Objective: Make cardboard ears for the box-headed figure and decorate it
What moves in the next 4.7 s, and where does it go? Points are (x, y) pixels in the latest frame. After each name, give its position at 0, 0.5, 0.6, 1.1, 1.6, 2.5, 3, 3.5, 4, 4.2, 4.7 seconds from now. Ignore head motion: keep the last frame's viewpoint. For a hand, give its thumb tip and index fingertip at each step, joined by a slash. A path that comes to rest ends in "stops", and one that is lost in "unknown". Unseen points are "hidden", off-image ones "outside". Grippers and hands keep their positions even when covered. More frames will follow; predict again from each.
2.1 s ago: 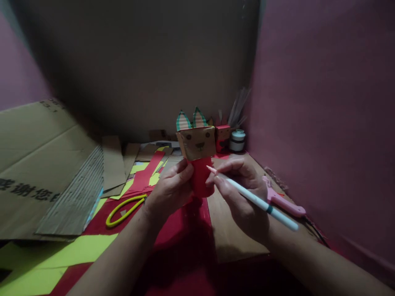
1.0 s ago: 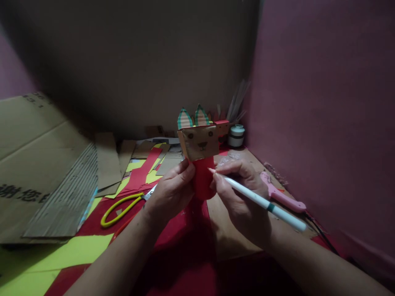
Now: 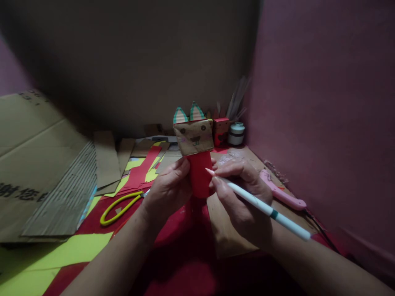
red box-headed cardboard figure with ears: (197, 151) (192, 150) (192, 150) (196, 154) (195, 152) (219, 163) (216, 168) stops
white double-ended marker: (254, 201) (259, 206) (259, 205) (248, 200) (254, 203) (323, 202) (320, 216) (308, 220) (272, 217) (268, 217) (264, 212)
white marker cap: hidden hidden hidden hidden hidden hidden hidden hidden (182, 183) (184, 184) (214, 207)
white marker cap: (294, 226) (300, 233) (299, 231) (285, 226) (294, 228) (377, 229) (375, 239) (358, 233) (306, 218) (301, 219) (295, 214)
left hand: (191, 158)/(210, 158) (187, 153)/(208, 157) (187, 153)/(208, 157) (194, 160)/(211, 158) (192, 157)/(212, 159) (214, 188)/(221, 173) (214, 189)/(218, 176) (193, 186)/(195, 175) (182, 185)/(181, 178) (190, 180)/(189, 173) (217, 210)/(214, 212)
right hand: (214, 180)/(215, 179) (216, 183)/(218, 180) (215, 182)/(218, 180) (209, 181)/(210, 178) (212, 182)/(215, 180) (274, 177)/(283, 177) (280, 204)/(281, 197) (266, 212)/(268, 207) (240, 214)/(242, 216) (240, 212)/(239, 215) (236, 206)/(239, 211)

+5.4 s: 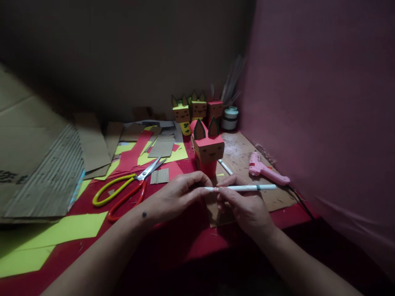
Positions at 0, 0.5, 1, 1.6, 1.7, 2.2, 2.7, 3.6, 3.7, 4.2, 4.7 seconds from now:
red box-headed cardboard figure with ears: (208, 150) (208, 150) (208, 150) (208, 150) (208, 150) (208, 150) (208, 150) (202, 136) (197, 134) (187, 133) (187, 133)
white double-ended marker: (244, 188) (244, 190) (238, 201) (248, 201) (251, 210) (261, 223) (290, 195) (286, 172) (281, 166) (245, 175) (247, 172)
white marker cap: (209, 190) (214, 192) (239, 234) (279, 204) (283, 218) (304, 225) (329, 210) (326, 183) (323, 181) (278, 197) (284, 190)
white marker cap: (268, 187) (267, 187) (239, 168) (215, 198) (217, 203) (217, 221) hidden hidden hidden hidden hidden
left hand: (213, 190)/(211, 195) (216, 191)/(215, 197) (209, 185)/(217, 169) (219, 199)/(217, 207) (220, 202)/(216, 212) (222, 226)/(200, 231) (182, 173)/(178, 176) (216, 165)/(209, 151) (214, 162)/(206, 149) (210, 163)/(202, 150) (208, 160)/(200, 150)
right hand: (218, 186)/(220, 190) (222, 188)/(222, 191) (229, 200)/(234, 216) (226, 208)/(222, 199) (226, 204)/(227, 215) (245, 208)/(265, 246) (255, 179)/(250, 194) (253, 158)/(249, 159) (243, 156)/(243, 150) (206, 160)/(211, 156) (208, 156)/(213, 155)

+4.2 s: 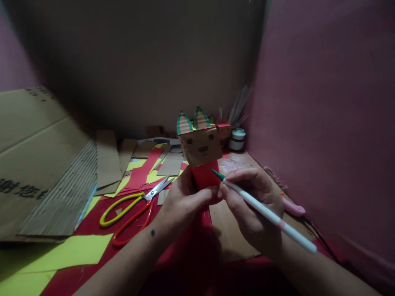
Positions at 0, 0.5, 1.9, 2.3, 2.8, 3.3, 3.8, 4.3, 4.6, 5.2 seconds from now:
red box-headed cardboard figure with ears: (202, 159) (202, 159) (205, 162) (205, 162) (205, 163) stops
white double-ended marker: (262, 209) (264, 206) (264, 207) (261, 207) (259, 209) (258, 211) (257, 212) (256, 212) (260, 214) (268, 216)
white marker cap: (301, 240) (307, 232) (301, 233) (297, 233) (293, 236) (292, 237) (290, 237) (291, 235) (298, 233) (308, 232)
left hand: (224, 190)/(215, 176) (222, 187)/(214, 176) (224, 189)/(216, 178) (226, 189)/(216, 176) (223, 192)/(219, 177) (224, 195)/(215, 177) (221, 203)/(216, 170) (217, 206)/(215, 176) (218, 204)/(215, 177) (222, 202)/(216, 179)
right hand: (220, 188)/(226, 186) (223, 184)/(228, 184) (223, 186)/(227, 184) (221, 186)/(226, 185) (220, 188)/(225, 186) (220, 189)/(222, 189) (219, 191)/(221, 189) (217, 194)/(219, 195) (218, 196)/(222, 198) (224, 199)/(229, 204)

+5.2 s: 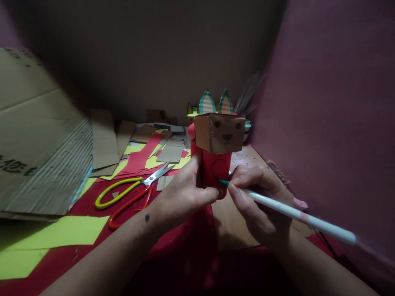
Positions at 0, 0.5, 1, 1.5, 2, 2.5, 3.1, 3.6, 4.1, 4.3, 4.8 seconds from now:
white double-ended marker: (283, 209) (287, 208) (291, 199) (283, 196) (282, 194) (282, 193) (283, 193) (286, 195) (288, 199) (288, 202) (287, 206)
white marker cap: (333, 230) (340, 230) (341, 222) (327, 221) (326, 220) (323, 218) (325, 218) (329, 218) (335, 220) (336, 223) (336, 227)
left hand: (229, 192)/(222, 168) (231, 192)/(221, 167) (234, 191)/(226, 163) (237, 188)/(224, 162) (239, 189)/(225, 162) (238, 191)/(225, 163) (232, 194)/(225, 165) (234, 192)/(231, 167) (226, 194)/(230, 165) (234, 190)/(232, 168) (224, 192)/(225, 163)
right hand: (231, 189)/(238, 194) (233, 190)/(241, 195) (243, 179)/(249, 180) (236, 176)/(242, 173) (236, 175)/(242, 171) (240, 170)/(245, 168) (241, 170)/(246, 168) (241, 171)/(246, 171) (241, 178)/(245, 180) (240, 181)/(245, 183) (236, 185)/(240, 188)

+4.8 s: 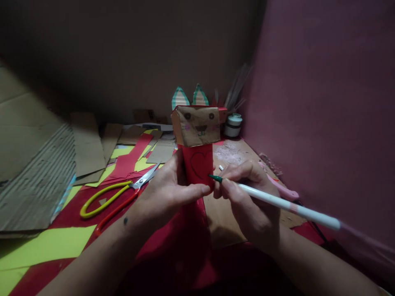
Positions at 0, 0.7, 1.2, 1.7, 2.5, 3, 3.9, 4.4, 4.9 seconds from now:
white double-ended marker: (273, 200) (272, 203) (273, 206) (272, 204) (272, 203) (272, 195) (266, 189) (266, 190) (269, 192)
white marker cap: (321, 219) (320, 221) (321, 224) (319, 221) (319, 220) (318, 214) (307, 211) (308, 213) (312, 212)
left hand: (211, 190)/(211, 160) (212, 189)/(208, 159) (212, 191)/(207, 157) (214, 192)/(208, 158) (217, 188)/(208, 160) (220, 190)/(213, 164) (218, 192)/(213, 169) stops
right hand: (223, 182)/(227, 185) (220, 187)/(226, 189) (219, 190)/(226, 193) (220, 188)/(225, 191) (221, 187)/(227, 190) (223, 178)/(232, 176) (223, 172)/(229, 169) (223, 171)/(229, 170) (224, 174)/(230, 174)

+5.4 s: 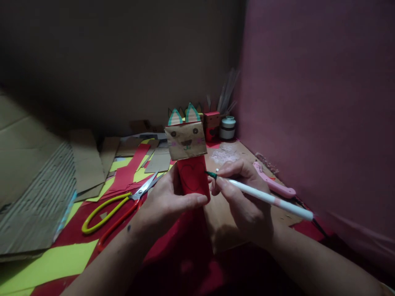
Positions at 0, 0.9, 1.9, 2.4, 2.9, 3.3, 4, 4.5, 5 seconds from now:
white double-ended marker: (259, 194) (259, 194) (259, 195) (257, 193) (258, 194) (256, 194) (253, 201) (252, 198) (250, 198)
white marker cap: (298, 210) (298, 211) (299, 212) (295, 212) (296, 213) (293, 215) (288, 226) (287, 221) (285, 223)
left hand: (213, 196)/(206, 176) (211, 197)/(209, 177) (212, 198)/(208, 176) (211, 199)/(208, 174) (212, 198)/(208, 175) (212, 199)/(208, 178) (210, 199)/(205, 172) (207, 199)/(205, 171) (210, 197)/(205, 167)

